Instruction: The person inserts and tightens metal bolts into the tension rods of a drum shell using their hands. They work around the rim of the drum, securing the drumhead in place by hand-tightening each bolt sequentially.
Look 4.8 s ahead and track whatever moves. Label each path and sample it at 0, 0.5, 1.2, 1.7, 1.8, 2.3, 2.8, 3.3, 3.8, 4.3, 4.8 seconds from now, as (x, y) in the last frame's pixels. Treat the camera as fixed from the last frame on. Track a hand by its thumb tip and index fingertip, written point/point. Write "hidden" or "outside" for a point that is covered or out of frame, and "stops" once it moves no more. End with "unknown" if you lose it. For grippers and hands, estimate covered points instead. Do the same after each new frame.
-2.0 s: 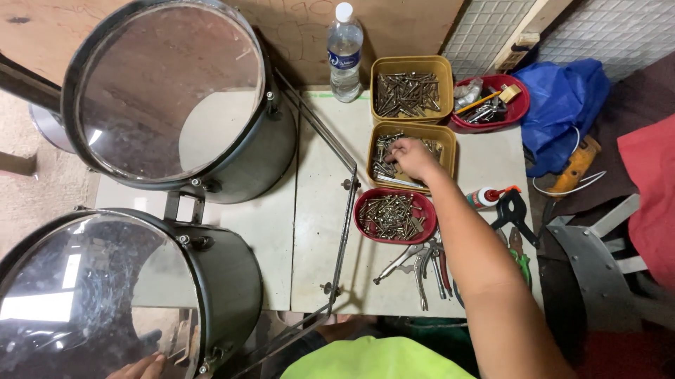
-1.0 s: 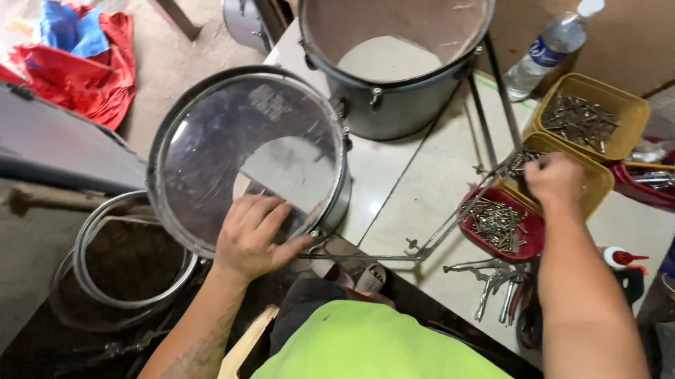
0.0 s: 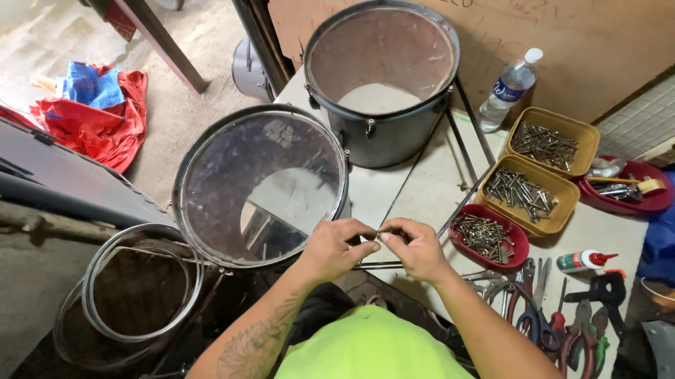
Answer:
metal tension bolt: (373, 235) (334, 219) (313, 218) (317, 218) (314, 215) (297, 207) (303, 206) (307, 214) (313, 215) stops
left hand: (377, 245)/(378, 234) (342, 219)/(346, 220) (315, 218)/(317, 211) (315, 219)/(318, 213) (312, 217)/(315, 211) (299, 210)/(301, 200) (301, 207)/(298, 196) (312, 215)/(311, 208) stops
right hand: (381, 233)/(379, 226) (393, 226)/(378, 223) (380, 238)/(383, 210) (388, 229)/(385, 208) (387, 230)/(386, 208) (379, 243)/(385, 212) (380, 241)/(383, 214) (376, 249)/(383, 219) (381, 245)/(380, 219) (378, 251)/(382, 221) (384, 243)/(380, 221)

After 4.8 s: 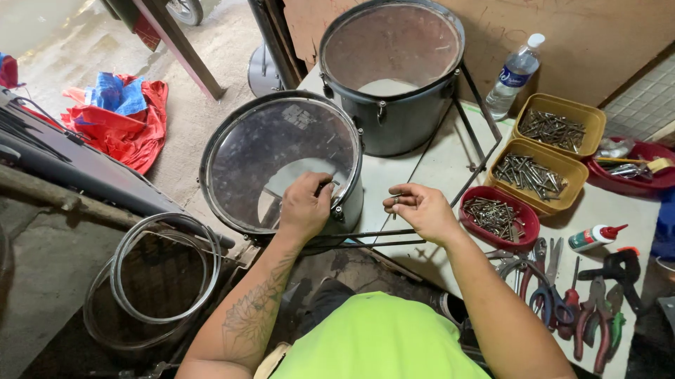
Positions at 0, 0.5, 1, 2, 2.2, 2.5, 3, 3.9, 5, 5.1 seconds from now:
metal tension bolt: (331, 182) (332, 182) (332, 183) hidden hidden hidden (310, 104) (291, 141) (254, 154) (247, 153)
small handful of metal bolts: (394, 204) (394, 206) (399, 205) (397, 201) (400, 201) (397, 198) (378, 167) (371, 143) stops
left hand: (331, 184)/(330, 178) (331, 184)/(331, 179) (332, 184)/(331, 179) (364, 122)/(369, 115) (374, 109)/(378, 105) (372, 98)/(370, 95) (311, 107)/(312, 100) (290, 144)/(291, 138) (252, 158)/(250, 149) (248, 158)/(243, 149)
right hand: (395, 210)/(391, 190) (390, 215)/(392, 191) (389, 218)/(393, 194) (394, 209)/(394, 192) (393, 210)/(393, 194) (396, 205)/(394, 190) (384, 169)/(373, 166) (363, 147)/(360, 142) stops

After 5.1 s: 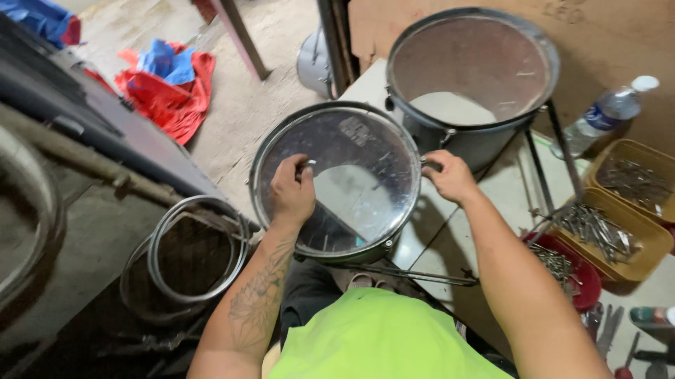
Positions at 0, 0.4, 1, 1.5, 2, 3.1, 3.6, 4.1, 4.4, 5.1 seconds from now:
metal tension bolt: (308, 163) (267, 188) (282, 264) (280, 266) (283, 269) (283, 267) hidden hidden hidden (394, 245)
small handful of metal bolts: (430, 165) (433, 163) hidden hidden hidden (413, 238) (410, 242) stops
left hand: (308, 169)/(305, 158) (267, 192)/(267, 180) (294, 259)/(286, 249) (294, 258)/(290, 255) (295, 261)/(293, 254) (298, 261)/(292, 253) (339, 260)/(347, 254) (382, 236)/(394, 240) (386, 234)/(396, 240) (386, 268)/(395, 256)
right hand: (423, 169)/(421, 161) (425, 169)/(423, 162) (424, 166)/(423, 159) (426, 166)/(427, 162) (430, 168)/(424, 157) (399, 240)/(402, 236) (391, 248)/(393, 247) (397, 248)/(397, 238) (396, 247)/(397, 237) (401, 248)/(396, 243)

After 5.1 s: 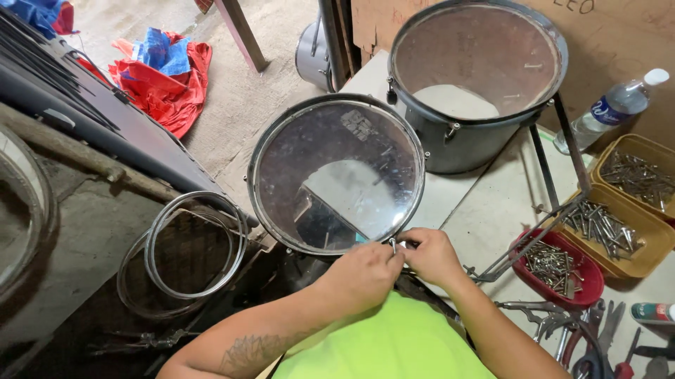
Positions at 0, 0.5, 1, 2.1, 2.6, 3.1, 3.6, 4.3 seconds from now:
metal tension bolt: (393, 247) hidden hidden hidden hidden (375, 209) (368, 196) (368, 196)
left hand: (385, 270)/(395, 258) (399, 227)/(391, 231) (402, 263)/(387, 257) (397, 256)/(383, 246) (397, 255)/(399, 248) (380, 216)/(367, 212) (386, 232)/(384, 228) (394, 250)/(390, 244)
right hand: (401, 249)/(396, 243) (395, 250)/(396, 246) (396, 248)/(395, 246) (398, 248)/(393, 243) (409, 254)/(406, 254) (396, 249)/(394, 246) (392, 247)/(398, 253) (393, 252)/(393, 244)

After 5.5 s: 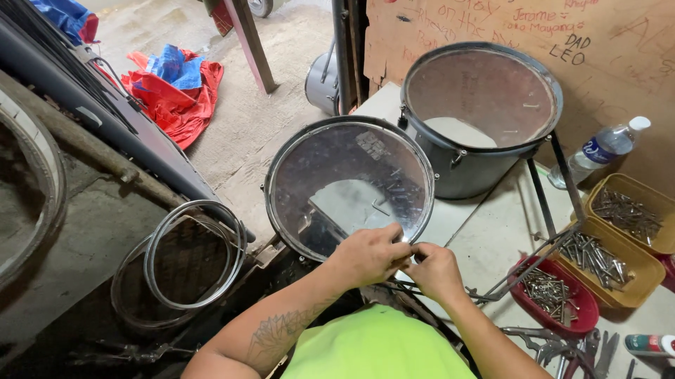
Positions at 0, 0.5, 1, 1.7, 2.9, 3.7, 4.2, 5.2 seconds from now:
left hand: (406, 259)/(398, 255) (403, 263)/(401, 254) (400, 262)/(402, 254) (406, 259)/(399, 254) (405, 257)/(402, 249) (360, 226)/(360, 218) (304, 264)/(297, 256) (305, 268)/(302, 267)
right hand: (404, 263)/(407, 257) (401, 264)/(408, 264) (403, 265)/(401, 261) (403, 266)/(408, 260) (404, 264)/(416, 240) (419, 258)/(421, 244) (414, 255)/(419, 245) (414, 258)/(418, 250)

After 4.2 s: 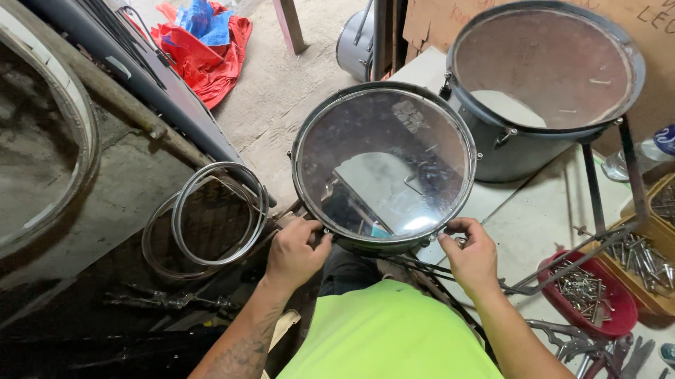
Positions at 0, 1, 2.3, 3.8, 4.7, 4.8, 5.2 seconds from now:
left hand: (328, 235)/(321, 227) (327, 240)/(325, 238) (330, 239)/(323, 237) (328, 236)/(322, 235) (331, 238)/(326, 243) (332, 237)/(325, 237) (323, 271)/(319, 267)
right hand: (443, 237)/(450, 227) (443, 240)/(447, 232) (318, 237)/(333, 229) (321, 237)/(318, 222) (322, 238)/(324, 224) (322, 238)/(326, 230) (343, 210)/(354, 206)

